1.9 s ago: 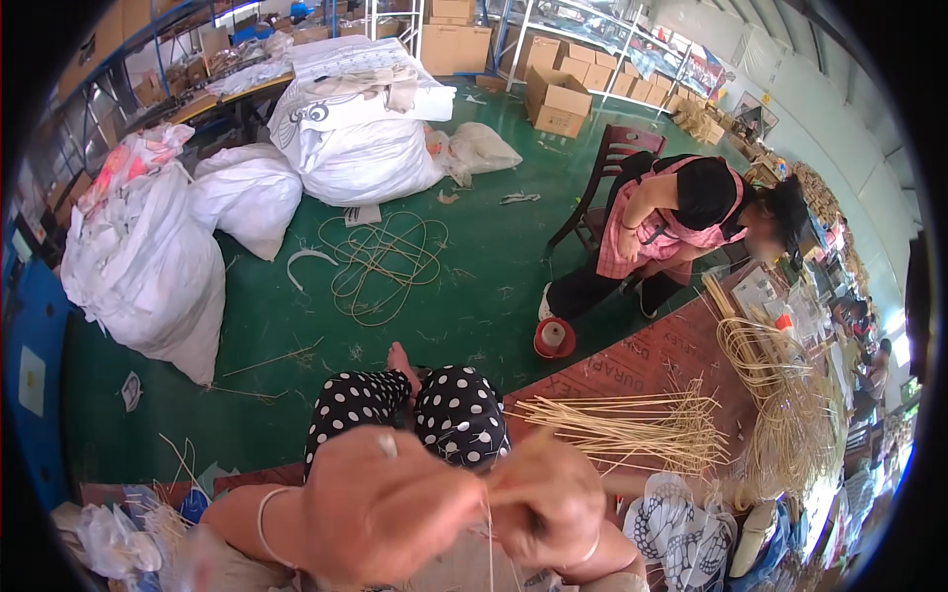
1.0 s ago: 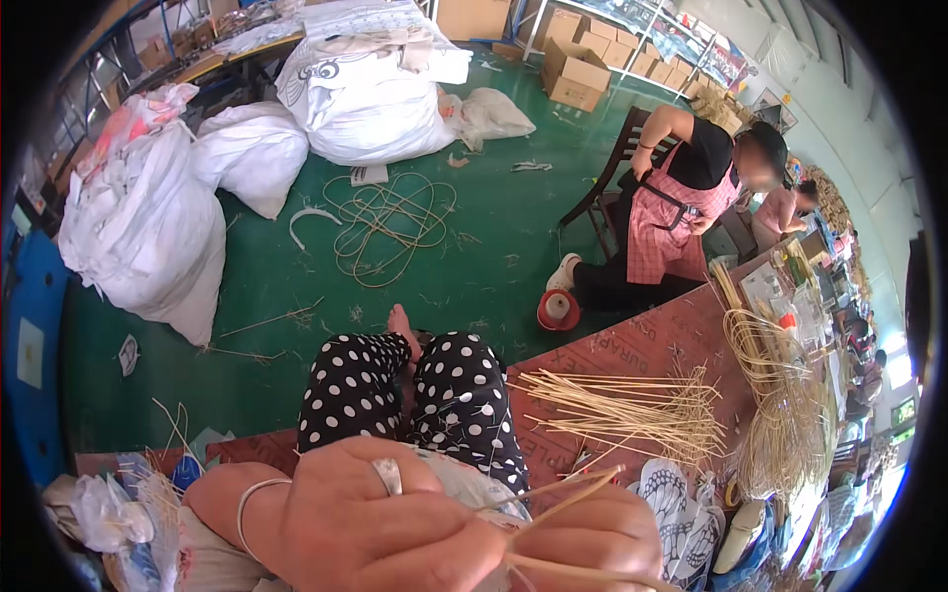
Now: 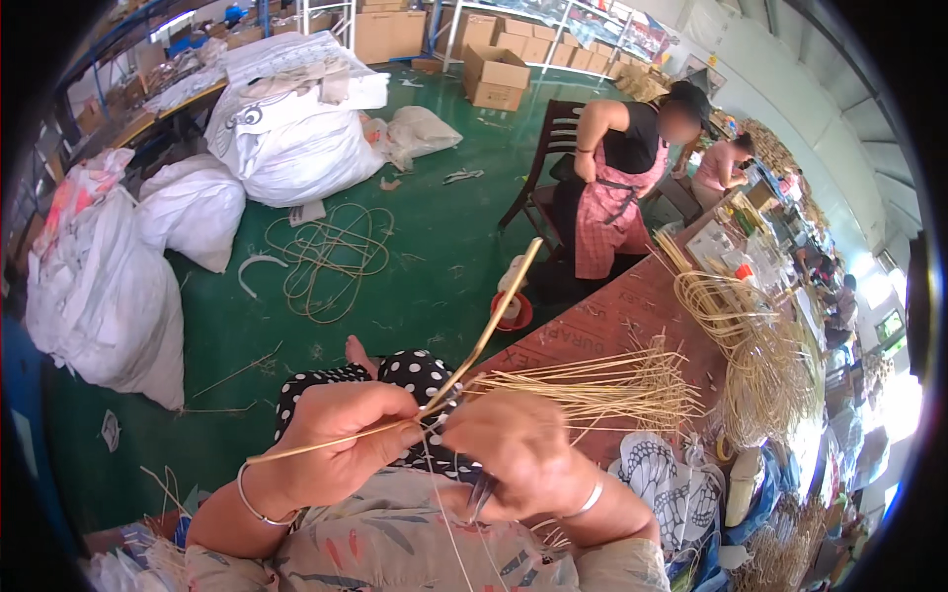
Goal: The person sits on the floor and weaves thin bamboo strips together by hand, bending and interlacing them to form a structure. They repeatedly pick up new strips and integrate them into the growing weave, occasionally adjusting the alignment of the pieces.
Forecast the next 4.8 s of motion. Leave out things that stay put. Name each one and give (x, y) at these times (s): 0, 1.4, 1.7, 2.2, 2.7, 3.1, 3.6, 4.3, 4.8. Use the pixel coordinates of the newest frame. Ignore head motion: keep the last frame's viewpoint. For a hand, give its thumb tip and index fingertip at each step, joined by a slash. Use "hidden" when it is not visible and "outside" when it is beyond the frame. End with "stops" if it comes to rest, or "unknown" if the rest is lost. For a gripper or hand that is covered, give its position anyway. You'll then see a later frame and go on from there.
bent bamboo strip frame: (432, 407) (403, 416) (394, 408) (209, 372) (220, 569) (211, 541) hidden hidden hidden
small black thread snips: (480, 496) (460, 406) (477, 406) hidden hidden hidden hidden hidden hidden
thin white thread: (447, 525) (449, 560) outside stops
left hand: (420, 436)/(412, 422) (414, 442)/(413, 427) (373, 427)/(394, 409) (214, 430)/(222, 436) (191, 589)/outside (236, 496)/(232, 492) (351, 508)/(347, 486) (285, 481)/(286, 474) (297, 474)/(293, 462)
right hand: (447, 474)/(459, 437) (454, 420)/(457, 391) (450, 411)/(457, 396) (419, 426)/(411, 410) (440, 505)/(418, 477) (485, 486)/(476, 466) (617, 448)/(611, 452) (588, 431)/(588, 435) (640, 430)/(638, 435)

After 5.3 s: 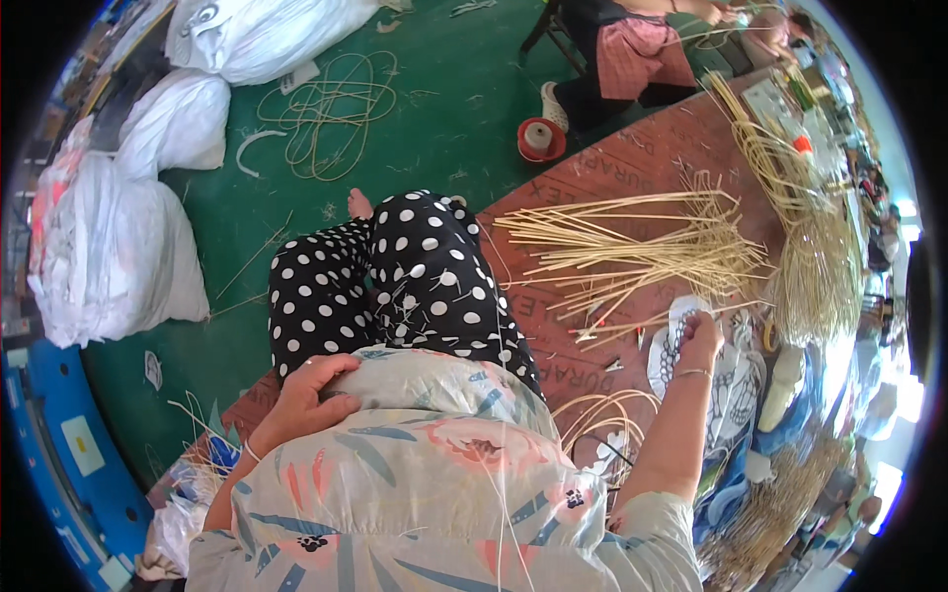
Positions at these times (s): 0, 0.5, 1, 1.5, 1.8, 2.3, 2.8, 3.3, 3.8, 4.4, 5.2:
bent bamboo strip frame: (664, 317) (652, 313) (664, 301) (664, 302) (667, 318) (723, 304) (739, 293) (600, 28) hidden (425, 154) (464, 465)
thin white thread: (504, 533) hidden hidden hidden hidden hidden hidden hidden hidden hidden (484, 493)
left hand: (348, 401)/(349, 367) (287, 372)/(288, 364) (268, 351)/(266, 343) (269, 353)/(266, 345) (282, 352)/(279, 344) (292, 345)/(288, 336) (293, 343)/(290, 336) (345, 195)/(303, 86) (141, 128)/(200, 64) outside (355, 459)/(351, 467)
right hand: (703, 311)/(700, 318) (671, 319)/(668, 321) (678, 295)/(674, 305) (677, 293)/(674, 296) (695, 305)/(692, 312) (734, 301)/(731, 311) (754, 283)/(755, 298) (377, 208)/(387, 212) (295, 328)/(299, 314) outside (405, 552)/(388, 531)

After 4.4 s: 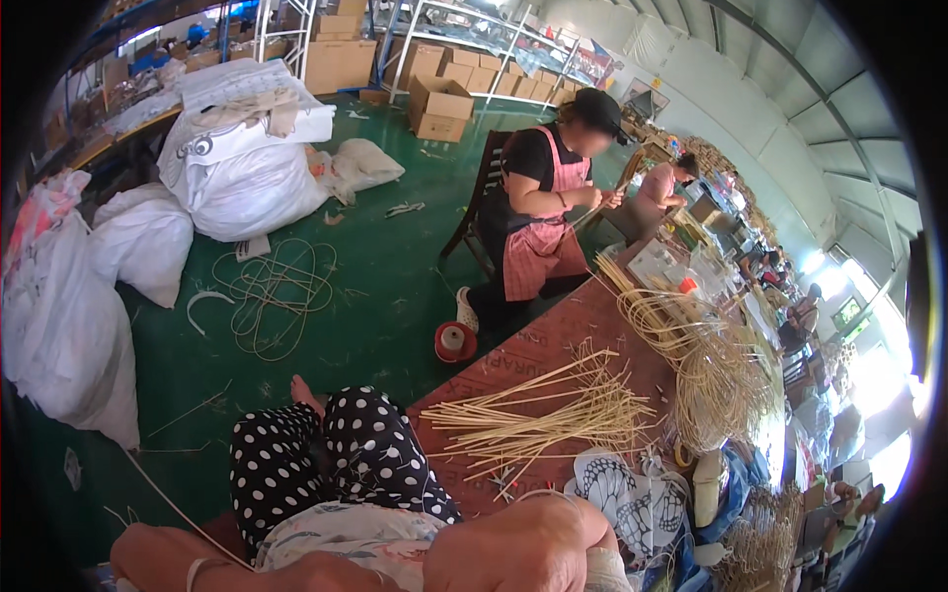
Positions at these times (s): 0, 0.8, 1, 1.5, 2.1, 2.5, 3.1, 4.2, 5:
bent bamboo strip frame: (439, 381) (438, 482) (426, 485) (429, 495) (369, 465) (193, 384) (396, 557) (402, 568) (361, 419)
thin white thread: hidden (415, 572) (413, 569) (419, 571) (368, 560) (385, 571) (409, 585) (405, 587) (374, 536)
left hand: outside (376, 507)/(388, 492) (373, 509)/(384, 502) (385, 508)/(384, 503) (320, 487)/(317, 476) (172, 435)/(169, 423) (368, 555)/(360, 542) (365, 559)/(366, 546) (338, 465)/(335, 442)
right hand: outside (411, 547)/(408, 516) (438, 559)/(433, 525) (398, 498)/(398, 492) (456, 581)/(437, 586) outside/(504, 575) outside/(400, 563) outside (366, 532)/(354, 518)

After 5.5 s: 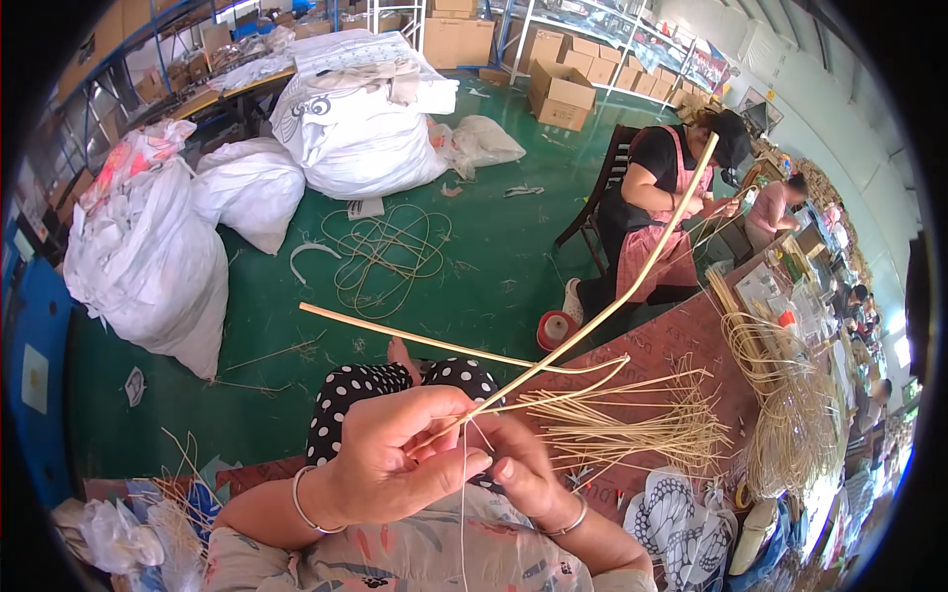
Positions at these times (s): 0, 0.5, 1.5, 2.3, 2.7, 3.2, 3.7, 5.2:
bent bamboo strip frame: (501, 394) (509, 398) (514, 454) (512, 476) (505, 459) (500, 493) (503, 493) (509, 521)
small black thread snips: hidden (500, 426) (594, 415) hidden hidden (674, 438) hidden (547, 562)
thin white thread: (462, 511) (475, 524) hidden (493, 543) (491, 541) (474, 553) (486, 552) (499, 559)
left hand: (477, 459)/(470, 412) (490, 462)/(485, 413) (478, 481)/(483, 464) (489, 487)/(494, 471) (476, 468)/(483, 455) (476, 503)/(485, 493) (475, 498)/(481, 484) (477, 516)/(486, 498)
right hand: (481, 461)/(469, 435) (482, 433)/(512, 404) (581, 431)/(554, 423) (512, 445)/(511, 437) (481, 487)/(489, 470) (607, 484)/(598, 442) (481, 477)/(478, 472) (489, 508)/(497, 507)

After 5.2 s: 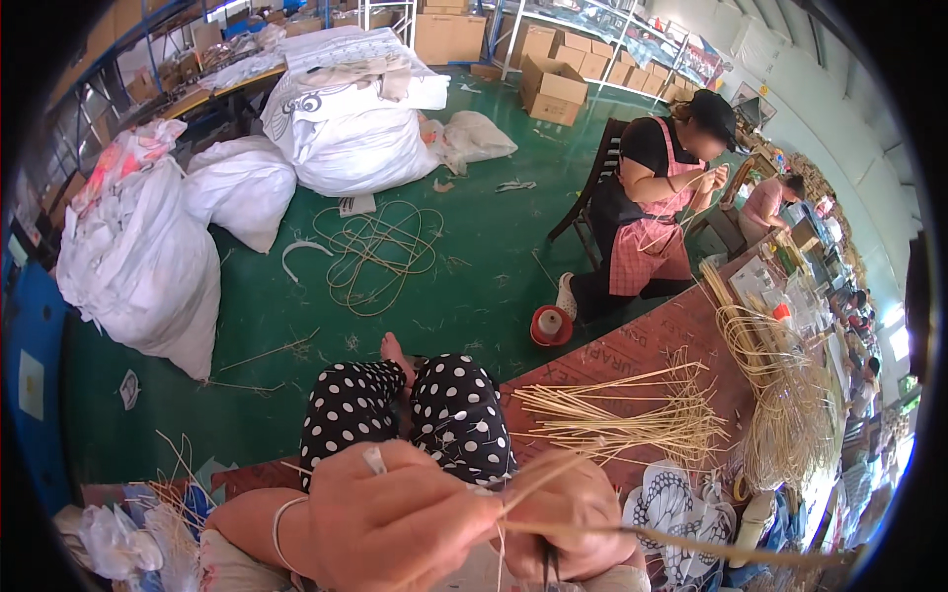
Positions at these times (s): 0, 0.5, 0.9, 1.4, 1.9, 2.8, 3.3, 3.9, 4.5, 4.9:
bent bamboo strip frame: (511, 521) (475, 404) (493, 527) (471, 405) (480, 435) (508, 401) (326, 362) (226, 526) hidden hidden
small black thread snips: (550, 562) (513, 509) (514, 489) (515, 464) (516, 440) hidden hidden hidden hidden hidden
thin white thread: (501, 559) (465, 504) (501, 566) (468, 513) (466, 526) hidden hidden hidden hidden hidden
left hand: (478, 516)/(488, 498) (447, 420)/(454, 413) (458, 521)/(472, 516) (452, 421)/(457, 409) (473, 472)/(472, 437) (467, 432)/(460, 393) (323, 436)/(323, 437) (239, 552)/(234, 555) (232, 463)/(226, 461) (243, 440)/(237, 437)
right hand: (490, 507)/(498, 507) (468, 519)/(478, 505) outside/(505, 578) (469, 416)/(468, 405) (518, 446)/(547, 419) (525, 413)/(518, 397) (476, 320)/(469, 324) (503, 447)/(505, 450) (625, 462)/(619, 470) (632, 450)/(625, 456)

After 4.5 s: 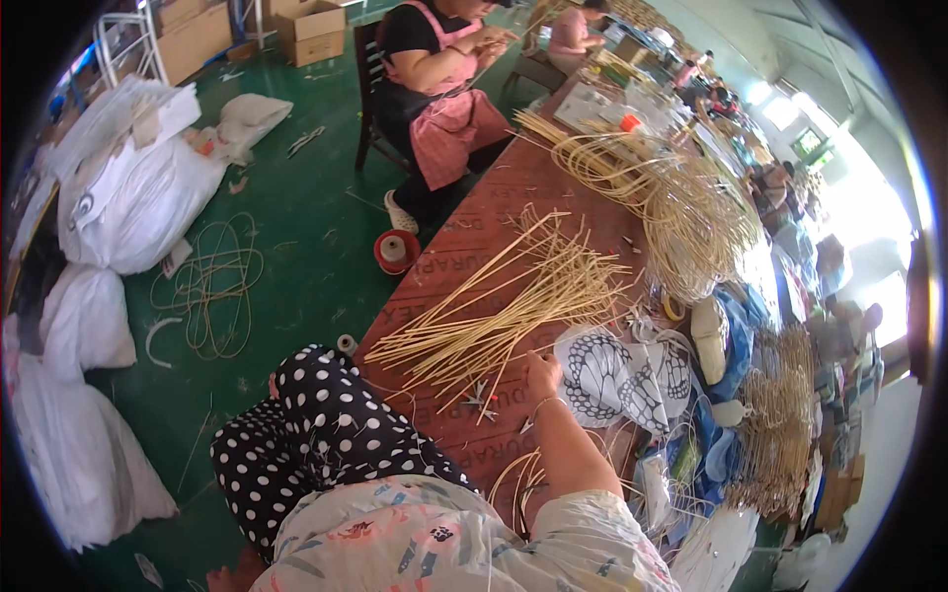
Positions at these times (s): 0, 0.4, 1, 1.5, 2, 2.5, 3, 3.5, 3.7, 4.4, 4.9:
bent bamboo strip frame: hidden (523, 338) (546, 296) (273, 280) (211, 443) (221, 582) hidden hidden hidden hidden outside
left hand: (228, 575)/(225, 577) (216, 553)/(211, 554) (193, 476)/(188, 468) (213, 415)/(179, 349) (209, 516)/(199, 499) outside unknown
right hand: (529, 351)/(529, 360) (530, 334)/(527, 342) (510, 296)/(508, 301) (250, 475)/(244, 472) (246, 498)/(233, 485) (276, 447)/(276, 446) (258, 514)/(261, 514) (263, 551)/(265, 549) (262, 552)/(265, 550) (258, 532)/(262, 529) (270, 450)/(278, 447)

